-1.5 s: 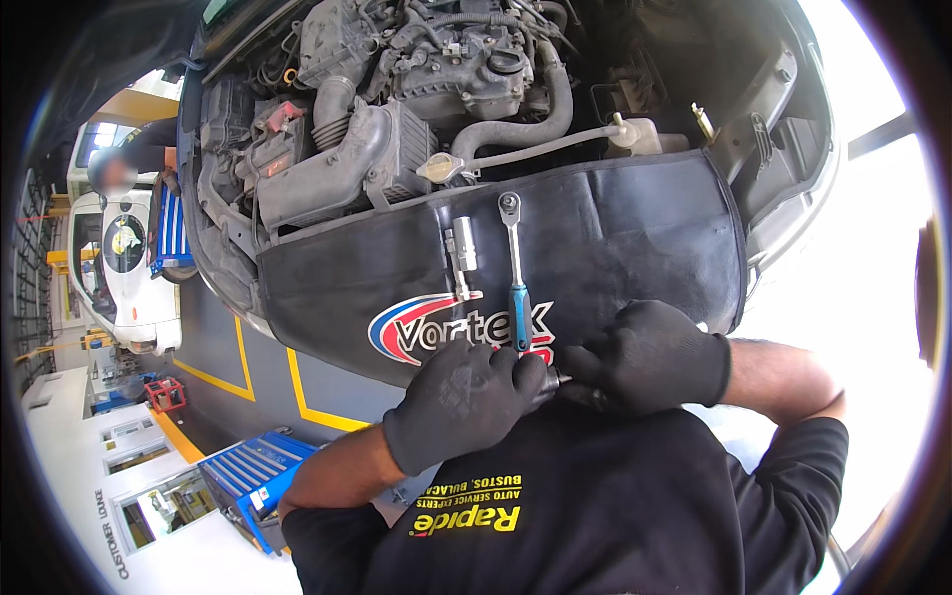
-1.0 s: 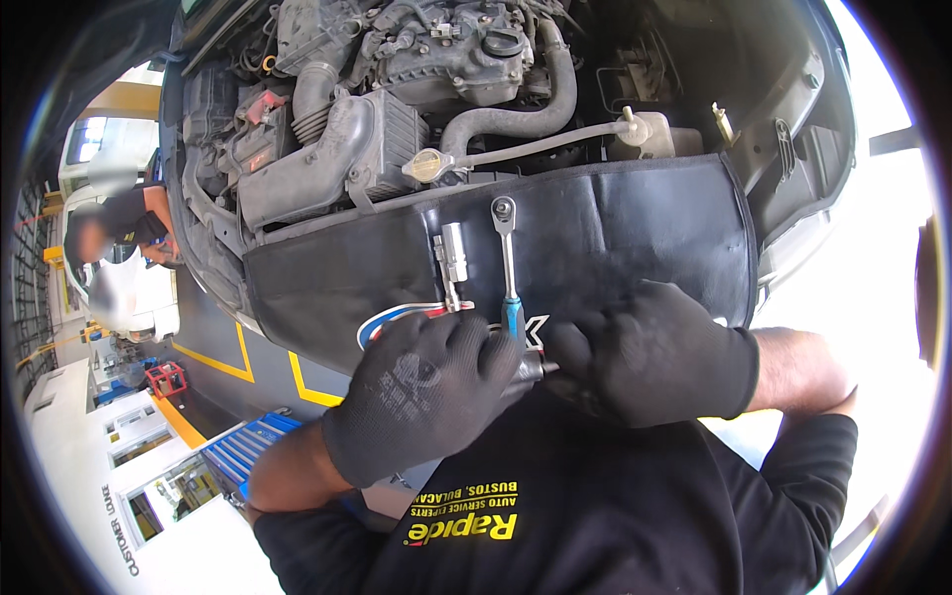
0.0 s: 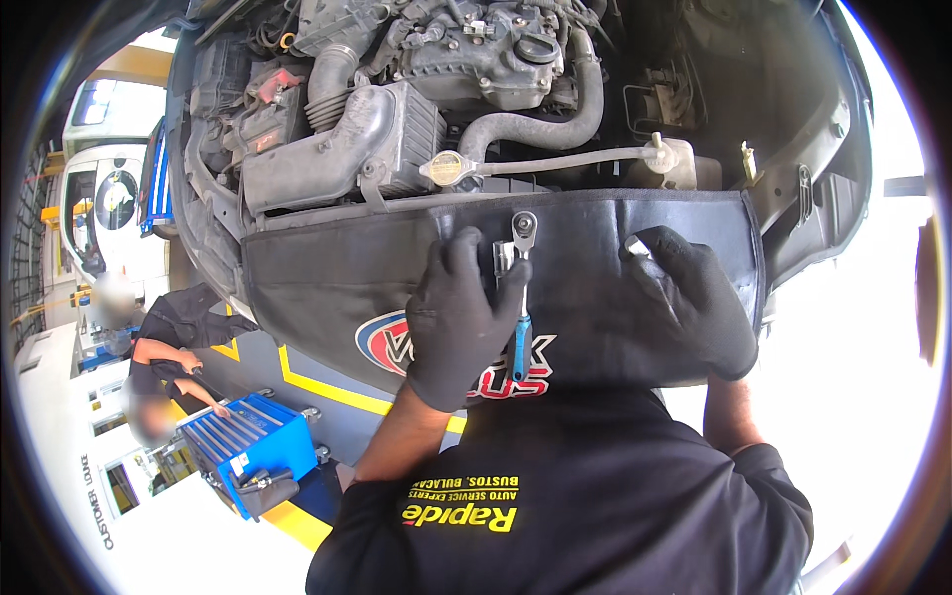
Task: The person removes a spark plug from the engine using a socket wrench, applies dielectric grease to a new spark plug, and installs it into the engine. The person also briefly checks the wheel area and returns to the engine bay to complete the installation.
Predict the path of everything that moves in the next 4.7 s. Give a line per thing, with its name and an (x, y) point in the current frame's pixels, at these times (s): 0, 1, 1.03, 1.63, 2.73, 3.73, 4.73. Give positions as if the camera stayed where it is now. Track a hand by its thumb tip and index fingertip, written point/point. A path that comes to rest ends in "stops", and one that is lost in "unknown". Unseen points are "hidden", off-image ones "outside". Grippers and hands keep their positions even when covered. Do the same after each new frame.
long chrome extension bar: (643, 256) (535, 283) (526, 281) (533, 283) outside hidden hidden
chrome spark plug socket: hidden (430, 266) (434, 254) (499, 257) hidden hidden hidden
chrome deep socket: (503, 260) (507, 284) stops
left hand: (504, 267)/(466, 228) (405, 212)/(425, 212) (394, 194)/(421, 203) (428, 189)/(438, 204) (341, 102)/(329, 99) (350, 97)/(342, 96) (352, 98)/(346, 97)
right hand: (649, 280)/(631, 245) (557, 305)/(549, 266) (547, 306)/(539, 266) (536, 298)/(517, 305) outside outside outside

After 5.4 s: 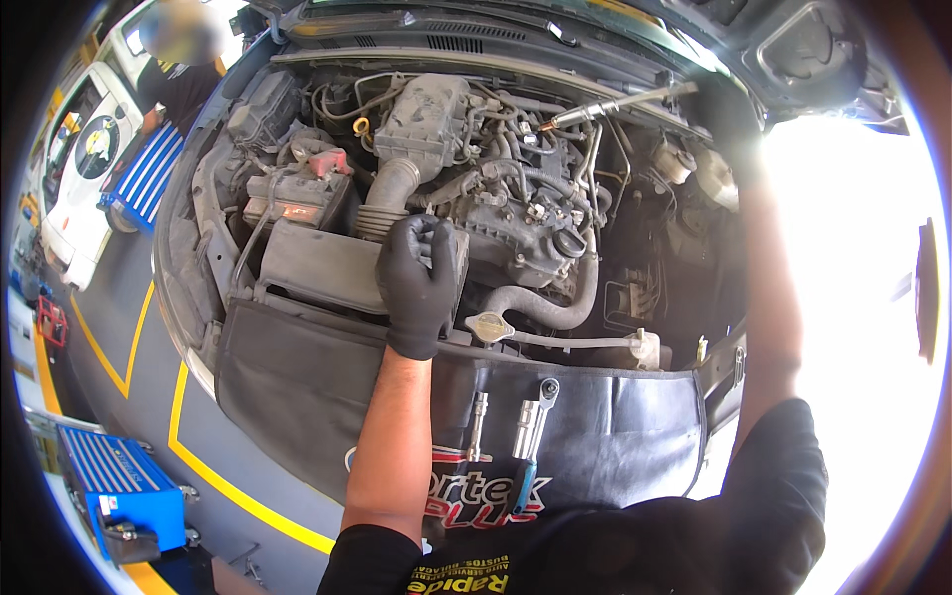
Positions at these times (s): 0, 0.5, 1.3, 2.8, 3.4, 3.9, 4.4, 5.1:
long chrome extension bar: (647, 97) (580, 342) (553, 422) (626, 378) (633, 360) (641, 371) stops
chrome spark plug socket: (577, 115) (547, 281) (554, 352) (617, 281) (636, 259) (652, 278) (649, 279) (661, 273)
spark plug with copper-colored threads: (546, 126) (506, 216) (535, 282) (546, 295) (564, 375) (582, 384) stops
left hand: (443, 227)/(433, 223) (543, 244)/(548, 215) (583, 315)/(600, 266) (550, 295)/(543, 267) (578, 398)/(566, 355) (589, 407)/(560, 371) (592, 405)/(572, 359) (579, 381)/(585, 360)
right hand: (684, 91)/(691, 77) (612, 376)/(608, 366) (563, 458)/(556, 441) (618, 418)/(610, 410) (597, 403)/(606, 388) (599, 415)/(609, 399) (592, 423)/(607, 399) (592, 420)/(614, 399)

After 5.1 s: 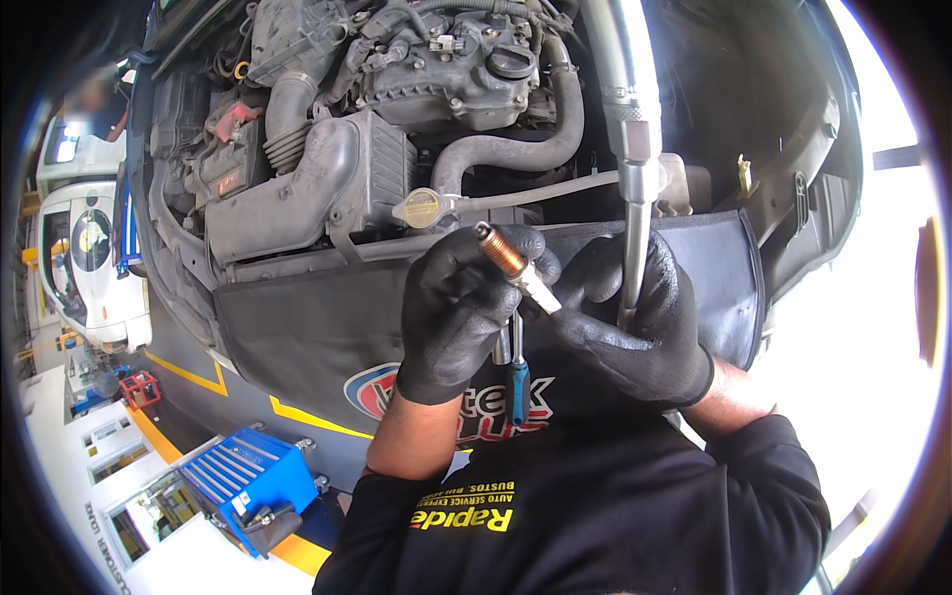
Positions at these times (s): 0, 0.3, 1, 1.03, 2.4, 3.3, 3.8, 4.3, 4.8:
long chrome extension bar: (637, 238) (636, 238) (635, 243) (635, 244) (635, 288) (628, 244) (642, 222) (607, 234) (611, 219)
chrome spark plug socket: (622, 67) (625, 66) (626, 81) (626, 81) (639, 125) (605, 80) (626, 69) (561, 82) (581, 82)
spark plug with copper-colored threads: (521, 271) (520, 270) (510, 287) (510, 288) (513, 291) (535, 262) (551, 246) (523, 278) (520, 272)
left hand: (502, 284)/(524, 237) (500, 289)/(521, 228) (496, 317)/(523, 246) (497, 318)/(523, 246) (481, 307)/(500, 255) (461, 305)/(497, 209) (461, 299)/(489, 197) (492, 285)/(463, 182) (506, 306)/(464, 188)
right hand: (558, 326)/(587, 290) (558, 326)/(585, 288) (557, 330)/(579, 289) (556, 329)/(579, 290) (549, 349)/(571, 281) (582, 310)/(589, 295) (596, 303)/(593, 275) (579, 310)/(574, 294) (576, 293)/(570, 282)

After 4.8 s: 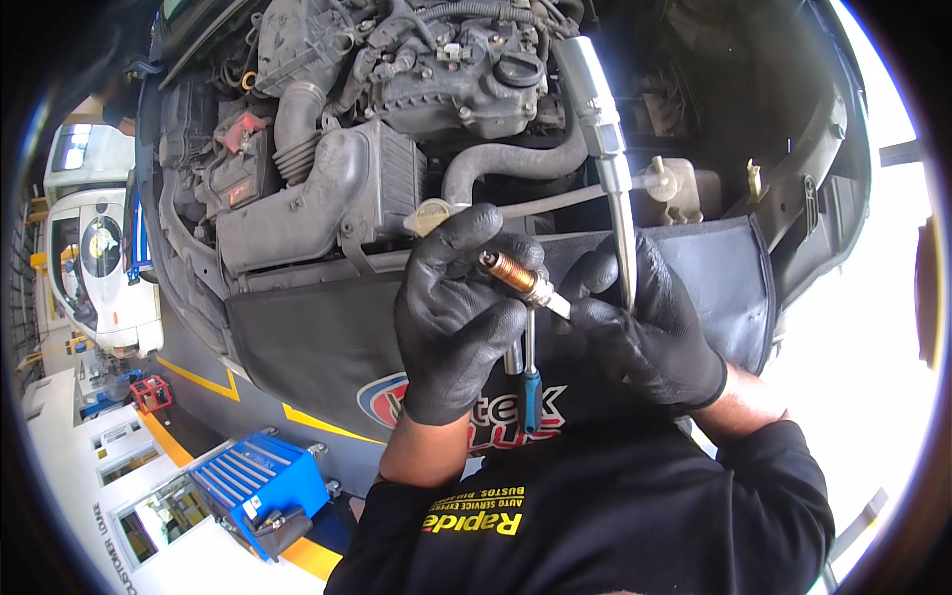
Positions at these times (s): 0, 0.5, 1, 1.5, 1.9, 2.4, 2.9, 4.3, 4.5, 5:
long chrome extension bar: (622, 231) (632, 245) (637, 240) (627, 237) (629, 236) (643, 241) (644, 243) (635, 243) (642, 237) (645, 230)
chrome spark plug socket: (589, 92) (608, 97) (612, 97) (596, 91) (598, 86) (619, 75) (620, 79) (604, 84) (619, 74) (625, 72)
left hand: (518, 320)/(474, 202) (542, 316)/(510, 230) (541, 309)/(513, 229) (533, 307)/(506, 225) (523, 306)/(497, 224) (526, 307)/(488, 211) (538, 316)/(486, 208) (530, 306)/(476, 217) (521, 296)/(464, 207) (506, 304)/(462, 201)
right hand: (587, 305)/(581, 293) (586, 307)/(585, 290) (593, 319)/(587, 286) (582, 319)/(581, 291) (580, 324)/(587, 280) (583, 324)/(600, 263) (581, 330)/(597, 265) (577, 326)/(588, 272) (580, 322)/(596, 263) (586, 316)/(602, 260)

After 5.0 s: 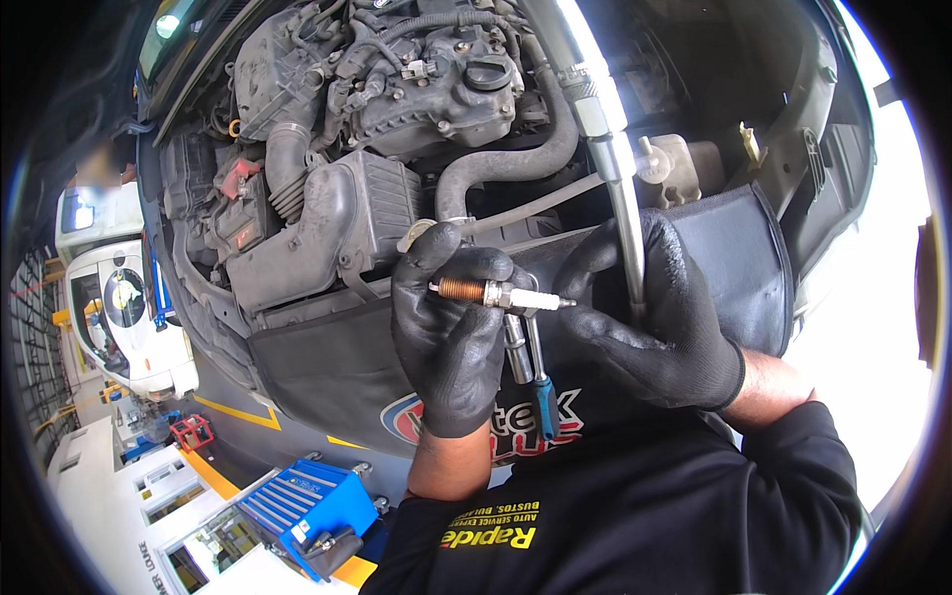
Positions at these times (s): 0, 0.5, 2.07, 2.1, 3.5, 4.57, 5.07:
long chrome extension bar: (628, 223) (628, 224) (551, 300) (552, 297) (549, 291) (545, 295) (394, 69)
chrome spark plug socket: (576, 57) (577, 60) (460, 270) (460, 265) (438, 265) (434, 246) (301, 187)
spark plug with copper-colored threads: (500, 295) (500, 301) (336, 286) (336, 288) (374, 239) (366, 222) (269, 234)
left hand: (491, 321)/(434, 224) (491, 324)/(432, 225) (325, 300)/(285, 244) (326, 304)/(286, 244) (361, 271)/(340, 221) (426, 264)/(432, 205) (402, 246)/(437, 200)
right hand: (578, 322)/(585, 263) (572, 322)/(580, 256) (582, 330)/(569, 299) (583, 329)/(570, 298) (564, 329)/(561, 299) (568, 327)/(544, 302) (431, 41)/(447, 5)

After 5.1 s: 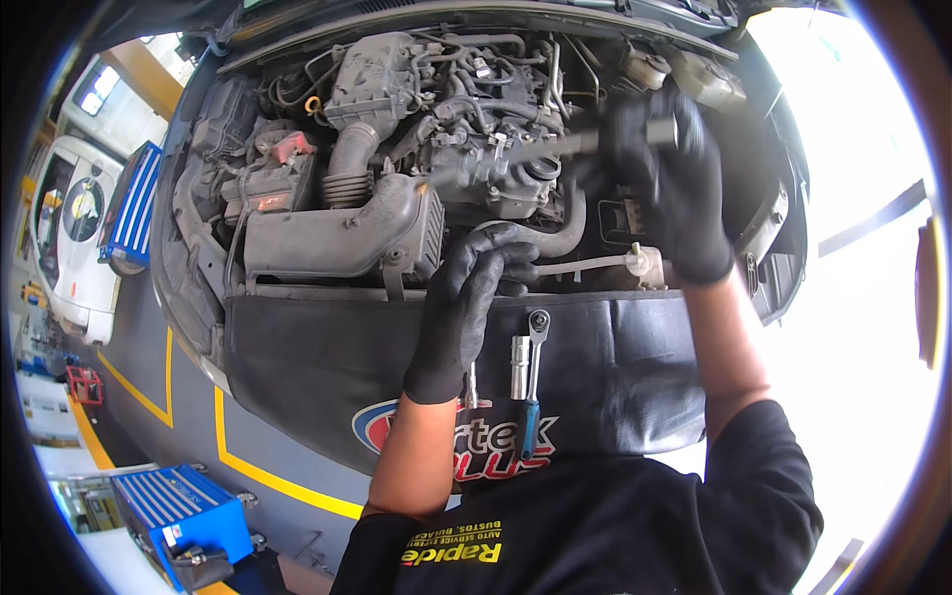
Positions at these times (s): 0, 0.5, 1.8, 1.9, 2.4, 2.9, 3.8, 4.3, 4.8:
long chrome extension bar: (588, 141) hidden (496, 49) (495, 48) (495, 59) hidden hidden hidden hidden
chrome spark plug socket: (483, 167) hidden (491, 85) (490, 82) (490, 89) hidden hidden hidden hidden
left hand: (488, 249)/(510, 232) (460, 230)/(466, 226) (508, 240)/(507, 236) (516, 227)/(516, 226) (499, 225)/(505, 223) (504, 227)/(509, 227) (492, 227)/(497, 228) stops
right hand: (627, 144)/(617, 127) outside (487, 25)/(495, 24) (490, 25)/(498, 26) (491, 37)/(494, 33) (488, 78)/(491, 74) (481, 79)/(492, 73) stops

